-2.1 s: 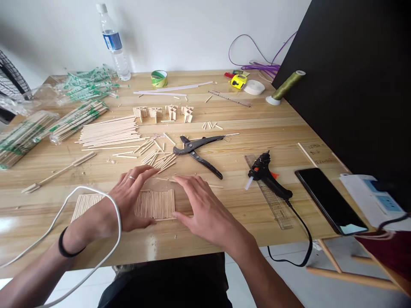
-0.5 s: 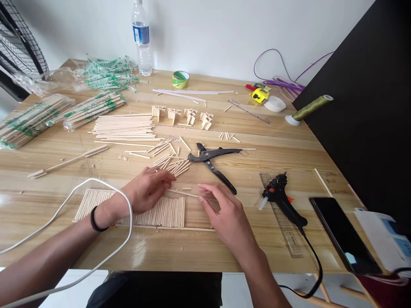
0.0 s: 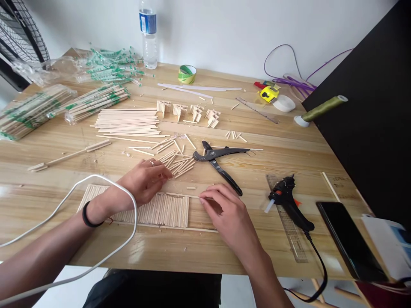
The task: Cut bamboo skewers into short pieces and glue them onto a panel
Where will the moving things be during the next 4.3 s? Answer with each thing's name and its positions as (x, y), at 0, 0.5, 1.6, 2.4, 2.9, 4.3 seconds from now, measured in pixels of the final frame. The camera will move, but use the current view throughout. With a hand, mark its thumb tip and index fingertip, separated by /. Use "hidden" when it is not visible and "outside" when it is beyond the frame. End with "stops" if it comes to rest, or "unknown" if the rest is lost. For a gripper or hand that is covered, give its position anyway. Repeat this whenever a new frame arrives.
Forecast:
left hand: (163, 179)/(171, 181) (166, 184)/(167, 190) (165, 199)/(165, 196) stops
right hand: (204, 196)/(200, 200) (199, 195)/(195, 197) (199, 195)/(197, 199) (197, 198)/(194, 195) (196, 197)/(193, 196) (196, 192)/(187, 192)

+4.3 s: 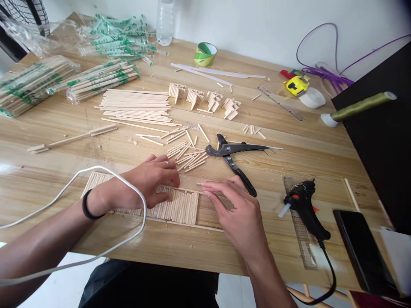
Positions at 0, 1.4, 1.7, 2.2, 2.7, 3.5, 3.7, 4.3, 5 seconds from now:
right hand: (208, 188)/(198, 188) (211, 189)/(202, 192) (212, 191)/(207, 191) (207, 193)/(203, 195) (207, 194)/(201, 194) (218, 197)/(213, 198) (219, 198)/(211, 198) (258, 192)/(258, 192) (300, 153)/(304, 151)

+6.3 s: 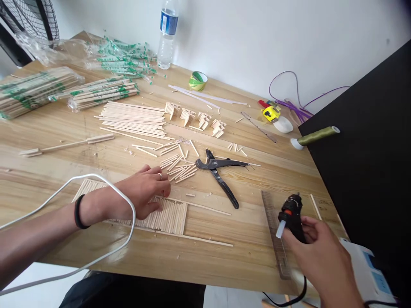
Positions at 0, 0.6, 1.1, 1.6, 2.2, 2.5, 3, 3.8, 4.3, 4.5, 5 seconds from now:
black hot glue gun: (292, 219) (196, 217) (200, 212) (203, 218) (211, 217) (210, 217) (213, 217) (218, 220) (210, 216) stops
left hand: (159, 204)/(164, 200) (161, 205)/(162, 198) (163, 205)/(168, 196) (161, 203)/(174, 201) stops
right hand: (279, 223)/(292, 220) (190, 226)/(198, 235) (200, 225)/(207, 236) (200, 228)/(208, 241) (207, 228)/(217, 241) (207, 227)/(218, 241) (210, 226)/(219, 242) (215, 229)/(215, 223) (208, 226)/(209, 225) (207, 225)/(211, 229) (204, 224)/(209, 238)

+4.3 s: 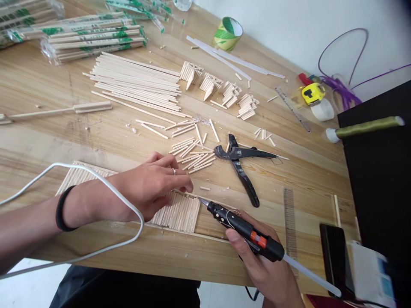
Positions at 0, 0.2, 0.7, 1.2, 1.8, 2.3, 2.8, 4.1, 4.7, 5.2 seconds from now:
black hot glue gun: (245, 231) (244, 231) (243, 232) (249, 233) (249, 233) (247, 232) (249, 235) (218, 223) stops
right hand: (226, 227)/(224, 223) (224, 227)/(226, 228) (221, 226)/(224, 238) (226, 229)/(226, 231) (229, 228)/(227, 225) (227, 225)/(235, 242) (232, 233)/(230, 227) (197, 220)/(206, 233) stops

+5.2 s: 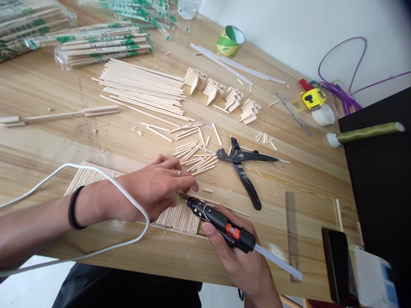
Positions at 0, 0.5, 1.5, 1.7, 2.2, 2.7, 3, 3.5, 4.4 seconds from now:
black hot glue gun: (222, 224) (221, 227) (253, 250) (246, 250) (241, 234) (236, 229) (235, 229) (235, 228) (238, 231)
right hand: (201, 220)/(209, 234) (201, 222)/(208, 235) (240, 254)/(233, 229) (234, 256)/(227, 234) (224, 231)/(221, 236) (219, 224)/(221, 239) (219, 225)/(221, 237) (218, 225)/(217, 232) (218, 227)/(219, 237)

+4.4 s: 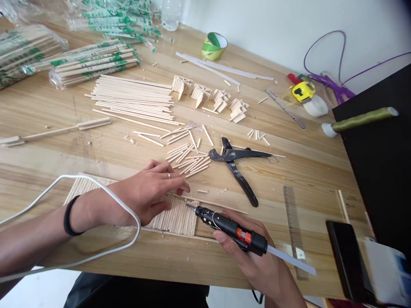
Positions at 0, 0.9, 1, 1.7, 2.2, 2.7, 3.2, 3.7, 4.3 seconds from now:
black hot glue gun: (232, 230) (294, 252) (315, 252) (284, 219) (290, 219) stops
left hand: (167, 201)/(185, 198) (164, 201)/(185, 197) (164, 202)/(185, 197) (163, 203)/(184, 193) (164, 202)/(184, 191) (170, 204)/(185, 192) (171, 204)/(174, 197) stops
right hand: (212, 227)/(215, 237) (271, 248)/(255, 245) (283, 235)/(275, 239) (294, 227)/(297, 220) (246, 221)/(239, 220) (206, 211)/(207, 197) (202, 210)/(205, 199) (204, 210)/(209, 199) (203, 207)/(209, 198)

